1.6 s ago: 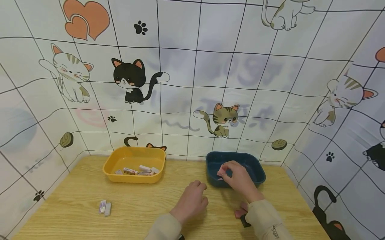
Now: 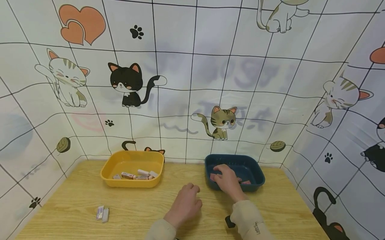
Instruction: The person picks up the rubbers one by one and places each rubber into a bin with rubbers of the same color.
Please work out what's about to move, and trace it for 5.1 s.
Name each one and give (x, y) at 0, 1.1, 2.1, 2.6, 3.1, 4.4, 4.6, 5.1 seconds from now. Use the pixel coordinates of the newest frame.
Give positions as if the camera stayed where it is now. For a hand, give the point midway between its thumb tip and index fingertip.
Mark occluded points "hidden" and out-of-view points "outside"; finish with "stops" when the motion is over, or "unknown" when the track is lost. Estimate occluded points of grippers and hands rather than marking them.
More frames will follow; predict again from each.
white rubber with purple sleeve: (100, 213) (100, 213) (100, 213) hidden hidden (99, 210) (102, 204) (111, 192)
left hand: (202, 197) (180, 195) (144, 200) (121, 206) (109, 206) (104, 209) (106, 204) (115, 194)
right hand: (216, 173) (207, 184) (186, 200) (183, 203) (179, 207) (171, 210) (172, 209) (177, 207)

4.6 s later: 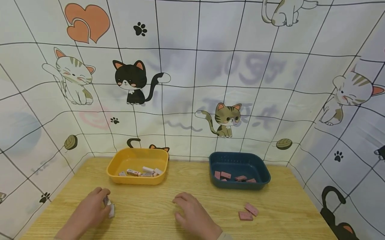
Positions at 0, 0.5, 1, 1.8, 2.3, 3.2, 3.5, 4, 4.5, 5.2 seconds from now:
white rubber with purple sleeve: (107, 201) (116, 189) (126, 177) (137, 170) (138, 167) hidden hidden hidden hidden (137, 169)
left hand: (112, 200) (120, 191) (131, 179) (140, 170) (140, 169) (139, 167) (141, 168) (146, 172) (152, 175) (163, 181)
right hand: (176, 207) (181, 204) (188, 197) (194, 193) (197, 193) (200, 192) (202, 192) (207, 192) (214, 190) (227, 192)

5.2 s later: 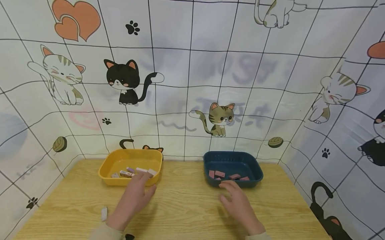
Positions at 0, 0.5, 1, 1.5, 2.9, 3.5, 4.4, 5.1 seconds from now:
pink rubber: (245, 206) (245, 206) (245, 206) (245, 206) (245, 205) (245, 193) (245, 174) (241, 169)
left hand: (157, 181) (169, 188) (183, 195) (191, 203) (203, 213) (206, 212) (211, 208) (221, 207)
right hand: (222, 191) (231, 190) (238, 192) (243, 200) (248, 207) (248, 196) (250, 178) (245, 171)

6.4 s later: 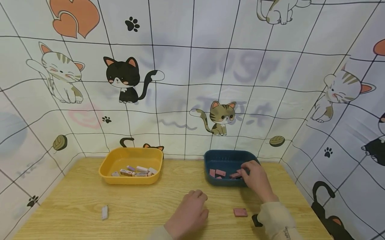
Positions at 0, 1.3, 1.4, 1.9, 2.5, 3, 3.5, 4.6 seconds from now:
left hand: (209, 206) (177, 199) (174, 199) (155, 202) (131, 208) (120, 209) (115, 211) (116, 211)
right hand: (244, 170) (226, 182) (225, 183) (217, 187) (206, 193) (196, 200) (188, 205) (179, 212)

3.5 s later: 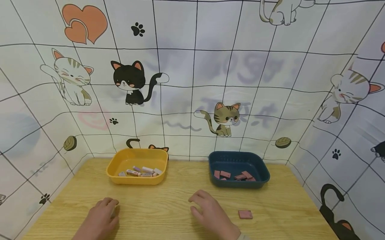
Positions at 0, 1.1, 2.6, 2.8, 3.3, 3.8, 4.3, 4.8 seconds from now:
white rubber: hidden (114, 212) (145, 173) (148, 171) (155, 167) (157, 165) (159, 164) (161, 163)
left hand: (121, 210) (122, 210) (149, 175) (152, 173) (158, 168) (160, 168) (161, 168) (158, 165)
right hand: (192, 205) (183, 212) (185, 208) (186, 206) (190, 199) (193, 196) (200, 197) (205, 197)

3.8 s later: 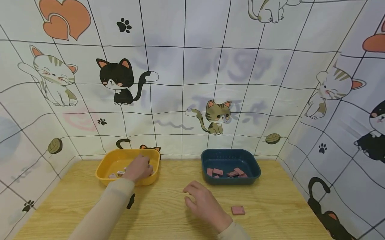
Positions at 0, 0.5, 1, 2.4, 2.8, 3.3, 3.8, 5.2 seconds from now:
left hand: (151, 168) (153, 168) (150, 165) (161, 178) (167, 184) (173, 191) (181, 199) (198, 209)
right hand: (186, 196) (193, 196) (198, 196) (216, 194) (223, 198) (229, 200) (234, 203) (240, 211)

